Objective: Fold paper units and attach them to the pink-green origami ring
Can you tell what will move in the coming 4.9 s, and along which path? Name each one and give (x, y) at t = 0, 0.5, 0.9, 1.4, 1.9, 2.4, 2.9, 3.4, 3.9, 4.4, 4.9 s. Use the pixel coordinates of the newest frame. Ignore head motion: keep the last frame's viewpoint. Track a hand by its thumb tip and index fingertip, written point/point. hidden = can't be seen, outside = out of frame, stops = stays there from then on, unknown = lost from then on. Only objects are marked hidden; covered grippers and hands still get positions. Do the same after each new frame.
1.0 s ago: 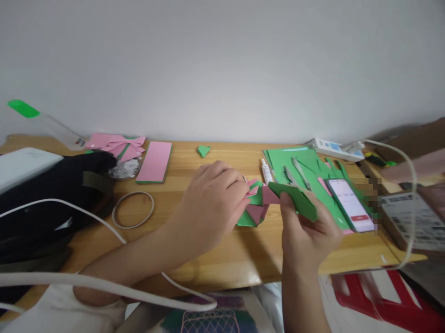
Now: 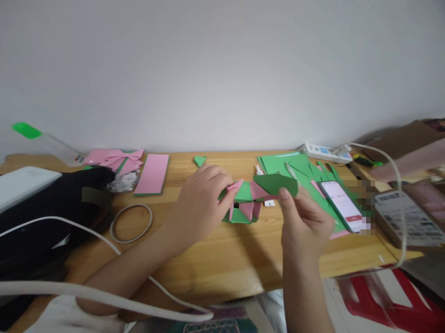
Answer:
pink-green origami ring: (245, 200) (237, 194) (225, 185) (237, 201) (239, 195) stops
left hand: (238, 184)/(232, 192) (233, 176)/(226, 184) (219, 167)/(218, 156) (235, 196)/(252, 189) (229, 190)/(242, 188) (230, 191)/(244, 190) (236, 204)/(253, 201) (242, 205)/(253, 206) (242, 202)/(251, 205) (245, 204)/(251, 205) (234, 212)/(241, 220)
right hand: (279, 191)/(275, 190) (252, 189)/(257, 174) (237, 171)/(230, 162) (247, 199)/(240, 191) (250, 211)/(252, 197) (245, 210)/(246, 198) (242, 220)/(238, 210) (227, 227)/(230, 232) (227, 229)/(225, 229) (224, 227)/(226, 224) (225, 229)/(223, 227)

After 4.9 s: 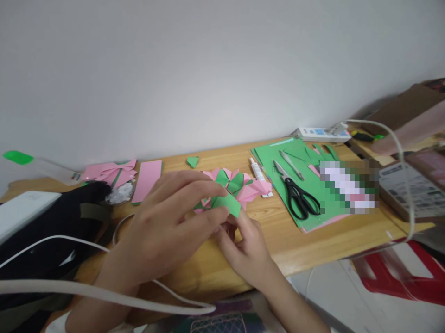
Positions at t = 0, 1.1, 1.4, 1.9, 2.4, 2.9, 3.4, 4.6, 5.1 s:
pink-green origami ring: (227, 191) (227, 193) (225, 191) (223, 179) (216, 182) (219, 183) (225, 184) (226, 182) (224, 180)
left hand: (219, 210)/(226, 217) (238, 233)/(224, 226) (239, 229)/(227, 226) (217, 185)/(216, 191) (210, 172)/(210, 180) (212, 171)/(212, 179) (226, 186)/(224, 187) (227, 188)/(232, 183) (227, 189)/(232, 193)
right hand: (217, 227)/(215, 225) (260, 215)/(261, 206) (259, 208)/(260, 199) (257, 174)/(258, 174) (248, 158)/(244, 160) (246, 164)/(244, 168) (247, 184)/(247, 173) (250, 192)/(249, 177) (258, 187)/(261, 173)

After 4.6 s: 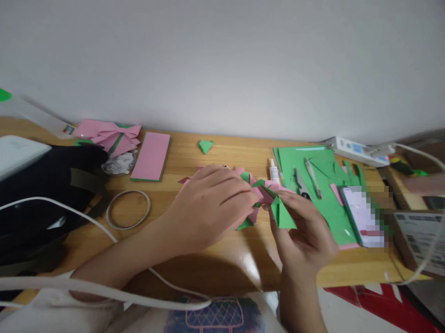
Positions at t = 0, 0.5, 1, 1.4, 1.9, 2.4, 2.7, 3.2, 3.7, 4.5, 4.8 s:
left hand: (249, 205)/(257, 200) (250, 207)/(252, 210) (256, 215)/(256, 210) (254, 210)/(257, 210) (254, 213)/(258, 211) (254, 213)/(259, 211) (252, 213)/(257, 209) (250, 214)/(258, 211) (250, 214)/(256, 212) (251, 219)/(248, 222) (251, 219)/(250, 220)
right hand: (273, 213)/(280, 199) (282, 208)/(294, 197) (274, 212)/(279, 206) (274, 215)/(276, 209) (273, 218)/(274, 212) (272, 218)/(275, 212) (273, 218)/(272, 212) (276, 220)/(272, 213) (277, 222)/(271, 215) (272, 230)/(266, 220) (271, 234)/(265, 223)

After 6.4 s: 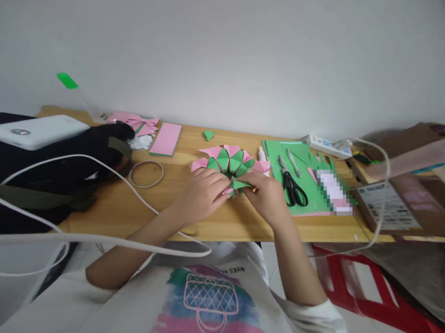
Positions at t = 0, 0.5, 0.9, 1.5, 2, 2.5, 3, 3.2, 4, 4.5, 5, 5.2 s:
pink-green origami ring: (229, 170) (233, 172) (231, 172) (231, 171) (230, 165) (230, 163) (230, 157) (225, 155) (219, 153) (222, 144) (237, 143) (237, 143)
left hand: (230, 194)/(230, 190) (229, 187)/(231, 188) (225, 187)/(231, 185) (241, 196)/(242, 191) (239, 180)/(241, 178) (239, 176)/(242, 173) (238, 174)/(240, 170) (238, 171)/(239, 172) (150, 187)/(153, 189) (190, 145)/(196, 137) (234, 135)/(233, 137) (235, 132)/(229, 142)
right hand: (247, 187)/(233, 182) (257, 195)/(242, 177) (260, 203)/(249, 183) (261, 196)/(253, 182) (256, 192)/(244, 179) (254, 186)/(245, 178) (256, 179)/(249, 168) (248, 173)/(241, 162) (244, 154)/(240, 149) (241, 131)/(243, 142) (242, 122)/(244, 135) (242, 123)/(242, 134)

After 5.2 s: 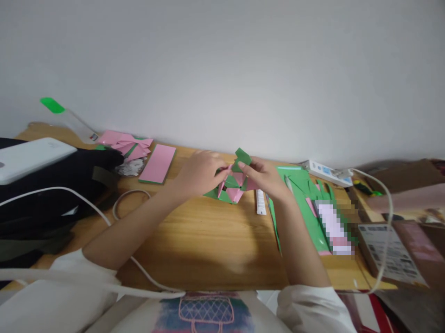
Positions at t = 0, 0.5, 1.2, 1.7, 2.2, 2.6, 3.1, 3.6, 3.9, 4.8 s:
pink-green origami ring: (231, 181) (224, 179) (229, 178) (225, 184) (227, 176) (228, 161) (231, 153) (234, 158) (242, 166) (236, 176)
left hand: (230, 170)/(224, 177) (211, 173)/(215, 171) (217, 177)/(222, 171) (224, 181)/(227, 170) (220, 173)/(223, 176) (212, 146)/(213, 150) (210, 139)/(212, 145) (216, 165)/(214, 157) (223, 185)/(215, 162) (208, 181)/(221, 177)
right hand: (237, 164)/(238, 172) (234, 159)/(242, 169) (240, 160)/(244, 170) (239, 179)/(238, 165) (246, 175)/(242, 172) (272, 161)/(266, 167) (248, 170)/(256, 159) (251, 183)/(271, 155) (256, 196)/(265, 156) (254, 196)/(251, 161)

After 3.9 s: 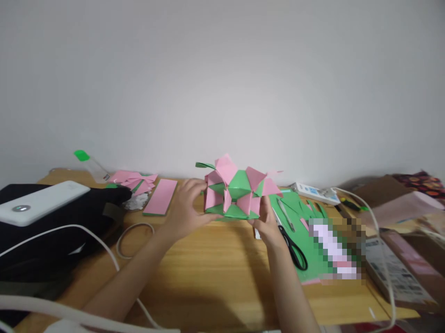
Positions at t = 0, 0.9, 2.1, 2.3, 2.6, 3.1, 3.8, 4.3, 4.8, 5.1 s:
pink-green origami ring: (234, 191) (230, 200) (230, 200) (231, 196) (233, 199) (233, 199) (233, 202) (233, 196) (220, 215) (221, 214)
left hand: (220, 209)/(212, 190) (207, 206)/(218, 202) (216, 207)/(220, 196) (224, 217)/(218, 184) (222, 216)/(222, 193) (214, 211)/(222, 196) (221, 212)/(225, 200) (213, 202)/(221, 190) (199, 241)/(207, 226) (185, 241)/(191, 238)
right hand: (247, 216)/(253, 182) (246, 216)/(237, 187) (247, 218)/(236, 199) (247, 215)/(240, 196) (247, 218)/(244, 197) (243, 219)/(245, 195) (244, 218)/(244, 199) (243, 212)/(245, 193) (227, 257)/(224, 241) (237, 259)/(231, 243)

